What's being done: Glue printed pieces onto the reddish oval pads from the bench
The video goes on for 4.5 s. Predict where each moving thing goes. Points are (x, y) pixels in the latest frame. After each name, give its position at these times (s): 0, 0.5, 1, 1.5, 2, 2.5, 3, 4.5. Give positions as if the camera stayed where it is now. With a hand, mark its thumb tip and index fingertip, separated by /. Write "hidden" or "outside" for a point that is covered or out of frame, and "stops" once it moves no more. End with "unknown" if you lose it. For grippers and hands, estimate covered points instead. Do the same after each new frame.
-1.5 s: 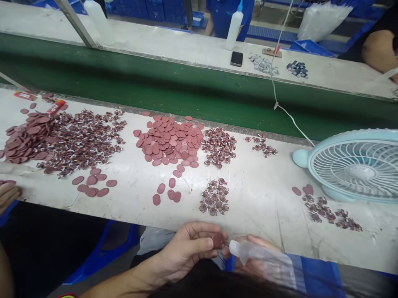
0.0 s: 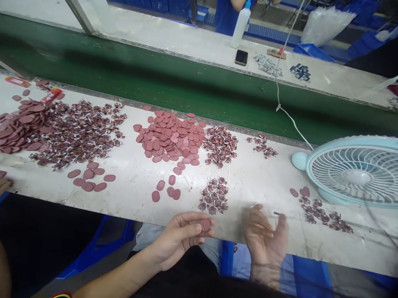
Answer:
reddish oval pad: (205, 225) (197, 222) (204, 228) (210, 236) (212, 234) (213, 230) hidden hidden
reddish oval pad: (177, 195) (177, 195) (177, 195) (177, 195) (177, 195) (177, 195) hidden (185, 222)
small printed piece: hidden (226, 210) (236, 233) (216, 237) (217, 235) (218, 233) hidden hidden
left hand: (206, 226)/(207, 218) (199, 221)/(199, 214) (206, 233)/(206, 222) (212, 245)/(209, 228) (215, 241)/(209, 244) (214, 240)/(210, 239) (178, 196)/(180, 195) (185, 221)/(183, 216)
right hand: (278, 214)/(269, 206) (225, 218)/(222, 207) (231, 236)/(229, 228) (213, 239)/(211, 232) (213, 238)/(210, 235) (214, 234)/(215, 229) unknown

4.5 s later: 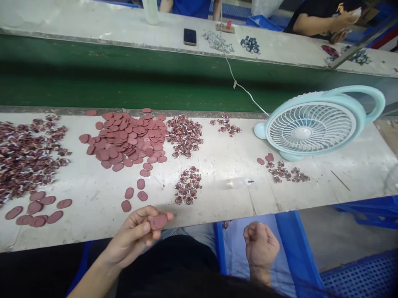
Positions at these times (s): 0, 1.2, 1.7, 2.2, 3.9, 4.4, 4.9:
clear glue bottle: (236, 183) hidden hidden (243, 207) (230, 187) stops
reddish oval pad: (159, 221) (185, 227) (187, 227) (183, 227) (184, 226) (184, 225) hidden
left hand: (156, 222)/(158, 216) (186, 229)/(191, 217) (186, 230)/(192, 217) (184, 228)/(188, 217) (185, 234)/(184, 228) (184, 229)/(182, 235) (159, 207)/(157, 201)

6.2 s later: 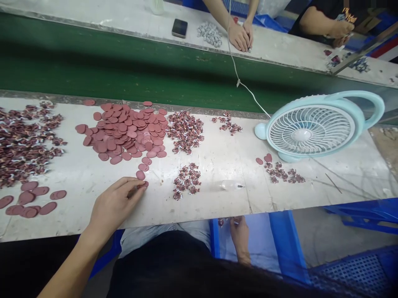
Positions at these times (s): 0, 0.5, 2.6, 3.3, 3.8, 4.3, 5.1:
reddish oval pad: (142, 185) (157, 208) (174, 221) (175, 222) (168, 217) (161, 212) (155, 226)
left hand: (142, 185)/(144, 186) (163, 207)/(166, 201) (179, 221)/(191, 215) (180, 220)/(190, 213) (173, 214)/(181, 207) (165, 209)/(173, 203) (161, 227)/(171, 212)

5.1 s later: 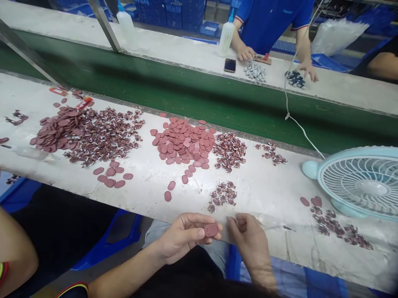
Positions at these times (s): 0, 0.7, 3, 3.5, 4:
reddish oval pad: (211, 230) (216, 231) hidden hidden (266, 272)
small bunch of reddish oval pads: hidden (191, 170) (205, 165) (204, 187) (205, 189)
left hand: (208, 233)/(212, 223) (216, 234)/(217, 224) (204, 188)/(208, 168) (198, 190)/(204, 183) (200, 186)/(201, 188)

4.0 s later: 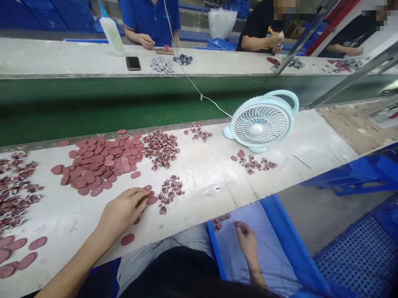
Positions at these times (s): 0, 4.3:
small bunch of reddish oval pads: (149, 196) (128, 203)
left hand: (146, 196)/(150, 197) (165, 238)/(169, 224)

